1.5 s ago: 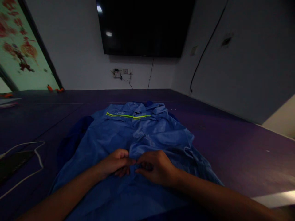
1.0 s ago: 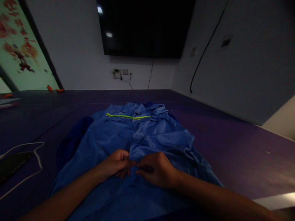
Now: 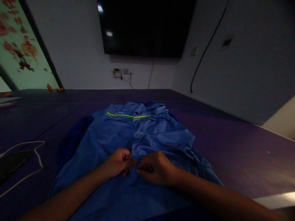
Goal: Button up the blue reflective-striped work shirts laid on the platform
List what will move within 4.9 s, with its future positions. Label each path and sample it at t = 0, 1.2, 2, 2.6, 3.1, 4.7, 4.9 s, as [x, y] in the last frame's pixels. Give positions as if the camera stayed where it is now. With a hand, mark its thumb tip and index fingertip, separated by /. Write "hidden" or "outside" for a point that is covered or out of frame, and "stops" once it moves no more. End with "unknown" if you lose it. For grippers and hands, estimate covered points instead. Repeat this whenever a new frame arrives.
light blue work shirt with yellow reflective stripe: [135, 150] [135, 150] [136, 150] [133, 150] [134, 144] [135, 142] [135, 142]
left hand: [141, 161]/[132, 166] [139, 156]/[132, 164] [139, 186]/[146, 162] unknown
right hand: [139, 173]/[139, 172] [137, 171]/[141, 169] [147, 162]/[152, 164] [186, 219]/[175, 208] [134, 116]/[134, 119] [134, 114]/[134, 114] [134, 114]/[136, 115]

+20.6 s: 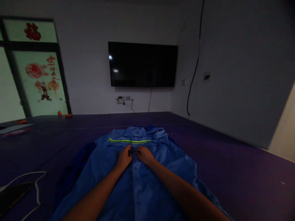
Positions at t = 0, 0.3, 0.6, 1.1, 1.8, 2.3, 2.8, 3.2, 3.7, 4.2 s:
left hand: [131, 155]/[133, 147] [131, 155]/[133, 155] [131, 154]/[133, 156] [130, 156]/[134, 155] [135, 154]/[136, 154] [133, 153]/[134, 153] [133, 153]/[134, 153] [132, 152]/[134, 152] [132, 152]/[135, 151] [133, 152]/[133, 152]

